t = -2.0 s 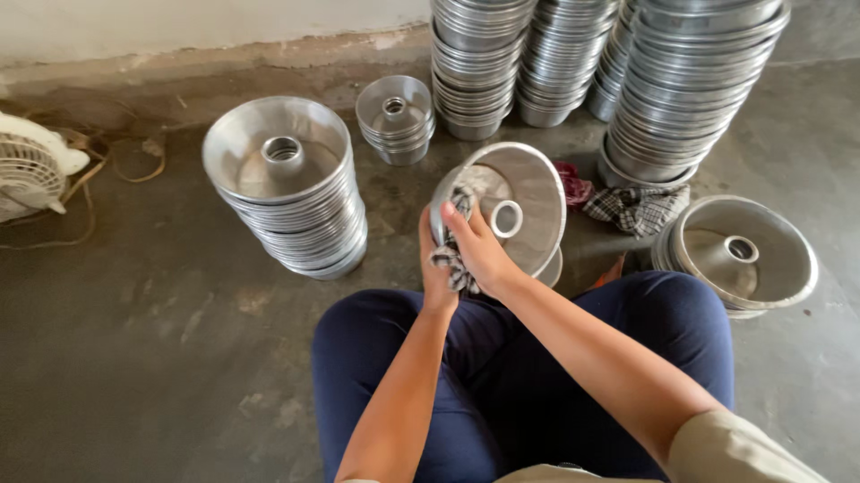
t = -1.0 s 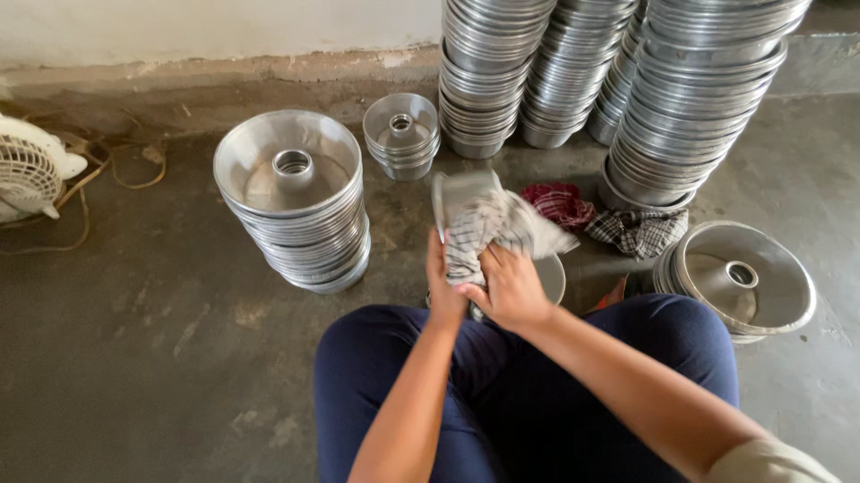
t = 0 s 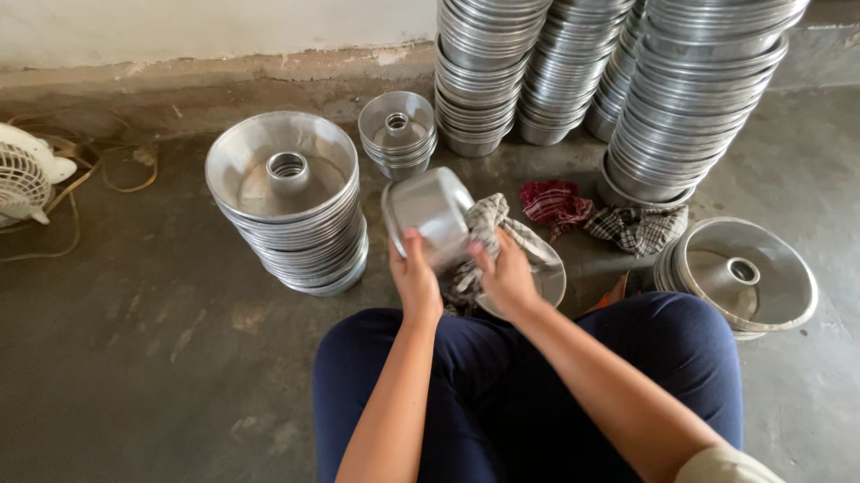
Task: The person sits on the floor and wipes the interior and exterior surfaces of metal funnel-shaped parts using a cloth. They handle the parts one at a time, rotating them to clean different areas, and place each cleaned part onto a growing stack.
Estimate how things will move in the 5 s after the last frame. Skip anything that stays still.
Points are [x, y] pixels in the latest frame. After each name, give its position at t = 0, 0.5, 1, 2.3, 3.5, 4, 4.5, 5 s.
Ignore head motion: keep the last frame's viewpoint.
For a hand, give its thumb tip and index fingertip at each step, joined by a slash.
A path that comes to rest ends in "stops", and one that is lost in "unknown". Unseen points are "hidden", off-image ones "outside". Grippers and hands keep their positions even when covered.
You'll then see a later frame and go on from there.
black and white checkered cloth: [494, 231] [522, 250] [576, 247] [709, 248] [360, 183] [424, 174] [601, 225] [590, 234]
aluminium tube cake pan: [430, 220] [481, 243] [506, 216] [727, 273] stops
aluminium tube cake pan: [282, 166] [282, 166] [282, 166] [282, 166] [268, 162] [323, 150] [476, 213] [510, 236]
left hand: [411, 233]/[416, 220] [461, 242]/[465, 238] [533, 280]/[540, 246] [495, 250]/[493, 229] [208, 180]/[189, 173] [263, 181]/[257, 147] [467, 267]/[433, 189] [486, 287]/[465, 211]
right hand: [478, 243]/[488, 235] [517, 206]/[514, 236] [561, 227]/[570, 215] [702, 225]/[716, 225] [342, 155]/[356, 138] [407, 147]/[408, 137] [619, 192]/[616, 190] [641, 200]/[610, 201]

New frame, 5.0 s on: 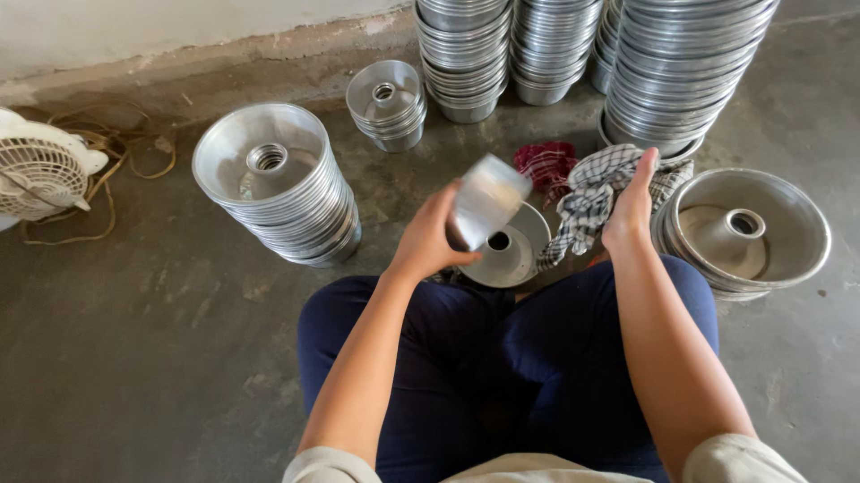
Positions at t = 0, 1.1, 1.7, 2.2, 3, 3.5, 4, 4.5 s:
black and white checkered cloth: [594, 195] [526, 205] [475, 249] [468, 263] [511, 253] [467, 204] [520, 255] [519, 246]
aluminium tube cake pan: [489, 201] [466, 206] [449, 206] [471, 206] [470, 215] [472, 211] [462, 219] [486, 212]
left hand: [477, 256]/[452, 179] [482, 245]/[437, 191] [418, 227]/[402, 203] [448, 235]/[421, 203] [448, 238]/[425, 196] [452, 224]/[428, 192] [473, 251]/[436, 195] [450, 233]/[430, 199]
right hand: [648, 153]/[616, 157] [467, 213]/[461, 202] [478, 256]/[471, 246] [449, 202]/[439, 207] [460, 251]/[477, 252] [485, 203]/[478, 196] [489, 198]/[486, 201] [459, 195]/[437, 200]

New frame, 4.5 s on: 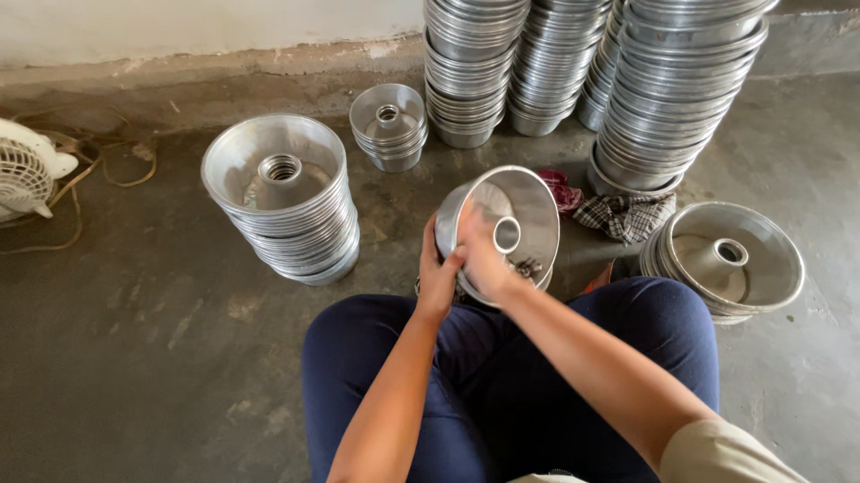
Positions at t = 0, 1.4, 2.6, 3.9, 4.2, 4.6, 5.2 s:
black and white checkered cloth: [524, 268] [451, 198] [527, 245] [498, 243] [559, 155] [504, 211] [558, 198]
aluminium tube cake pan: [500, 233] [502, 246] [493, 253] [477, 261] [508, 249] [476, 212] [480, 202]
left hand: [458, 252]/[436, 218] [441, 237]/[452, 222] [484, 265]/[456, 221] [420, 218]/[423, 216] [453, 228]/[457, 239] [506, 226]/[500, 205] [414, 201]/[434, 188]
right hand: [469, 215]/[444, 219] [525, 128]/[515, 130] [490, 279]/[498, 265] [506, 267]/[493, 240] [540, 158]/[553, 140] [501, 216]/[501, 174] [560, 199]/[556, 173]

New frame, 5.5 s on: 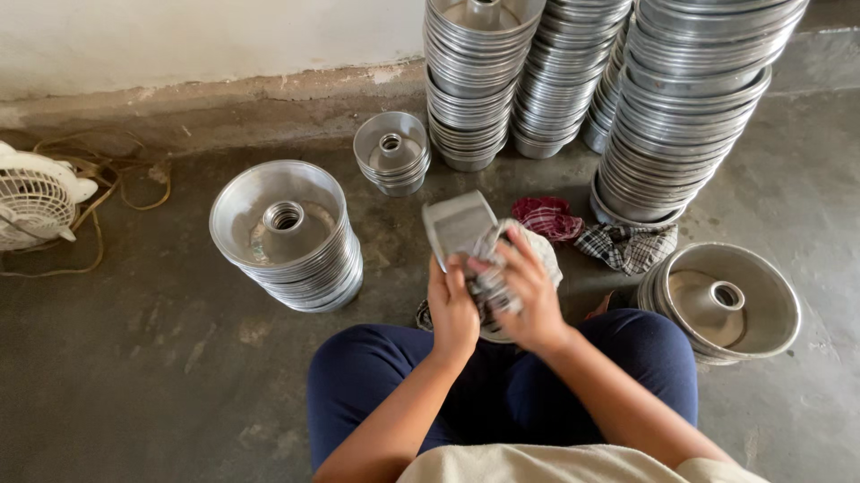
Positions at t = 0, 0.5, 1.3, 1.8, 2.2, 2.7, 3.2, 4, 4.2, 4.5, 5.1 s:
black and white checkered cloth: [504, 268] [529, 265] [593, 299] [750, 360] [782, 304] [471, 206] [345, 189] [454, 235] [533, 232] [611, 249] [608, 235]
aluminium tube cake pan: [465, 241] [479, 270] [533, 248] [752, 280] [731, 303] stops
aluminium tube cake pan: [278, 215] [278, 215] [278, 215] [278, 215] [278, 215] [278, 215] [284, 211] [359, 206] [416, 229] [485, 256] [484, 276]
left hand: [451, 260]/[463, 247] [472, 271]/[473, 263] [557, 321]/[550, 299] [585, 327]/[592, 293] [521, 315]/[520, 287] [335, 254]/[317, 237] [239, 229]/[217, 224] [327, 261]/[289, 208] [416, 284]/[363, 217] [476, 314]/[444, 233] [467, 297]/[432, 253]
right hand: [501, 295]/[494, 258] [537, 275]/[522, 268] [592, 275]/[600, 256] [790, 332]/[801, 327] [763, 293]/[792, 288] [457, 202]/[471, 185] [338, 211]/[356, 183] [438, 202]/[434, 184] [528, 199]/[527, 190] [629, 220]/[628, 210] [662, 218]/[618, 194]

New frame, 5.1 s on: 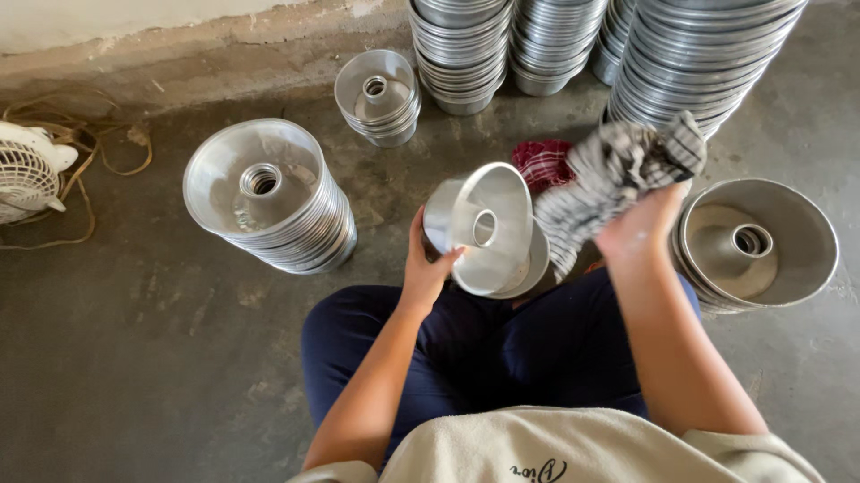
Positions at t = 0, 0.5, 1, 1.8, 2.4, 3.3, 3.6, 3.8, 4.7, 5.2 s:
black and white checkered cloth: [615, 174] [484, 276] [473, 248] [452, 194] [486, 185] [469, 241] [463, 259] [469, 273] [465, 237] [279, 228]
aluminium tube cake pan: [480, 228] [469, 214] [467, 218] [484, 203] [462, 231] [472, 216] [439, 210] [466, 218] [443, 226] [221, 351]
left hand: [464, 252]/[427, 208] [482, 246]/[432, 194] [481, 245]/[426, 185] [446, 234]/[415, 186] [442, 247]/[412, 189] [488, 258]/[430, 186] [434, 231]/[389, 189] [453, 234]/[410, 192] [430, 233]/[434, 233] [308, 344]/[293, 349]
right hand: [677, 149]/[626, 127] [458, 226]/[459, 208] [451, 217]/[446, 199] [445, 213]/[431, 207] [470, 244]/[467, 206] [471, 195]/[460, 186] [480, 249]/[473, 232] [460, 241]/[446, 249] [464, 264]/[463, 217] [299, 259]/[278, 226]

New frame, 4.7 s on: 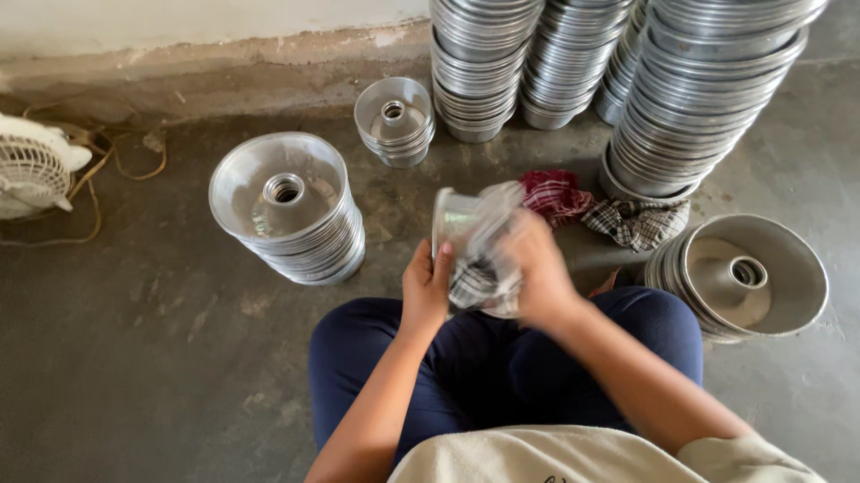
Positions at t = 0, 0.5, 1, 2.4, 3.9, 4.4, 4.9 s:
black and white checkered cloth: [486, 255] [314, 233] [265, 277] [322, 313] [668, 244] [661, 203] [653, 158]
aluminium tube cake pan: [470, 241] [284, 328] [232, 403] [188, 335] [594, 208] hidden hidden
left hand: [452, 249]/[454, 249] [335, 345]/[319, 349] [110, 480]/[142, 434] [198, 450]/[73, 427] [398, 297]/[396, 269] [411, 297]/[414, 277] [317, 264]/[294, 243]
right hand: [483, 281]/[487, 235] [330, 264]/[312, 231] [288, 279]/[266, 278] [318, 340]/[308, 287] [641, 231]/[650, 222] unknown

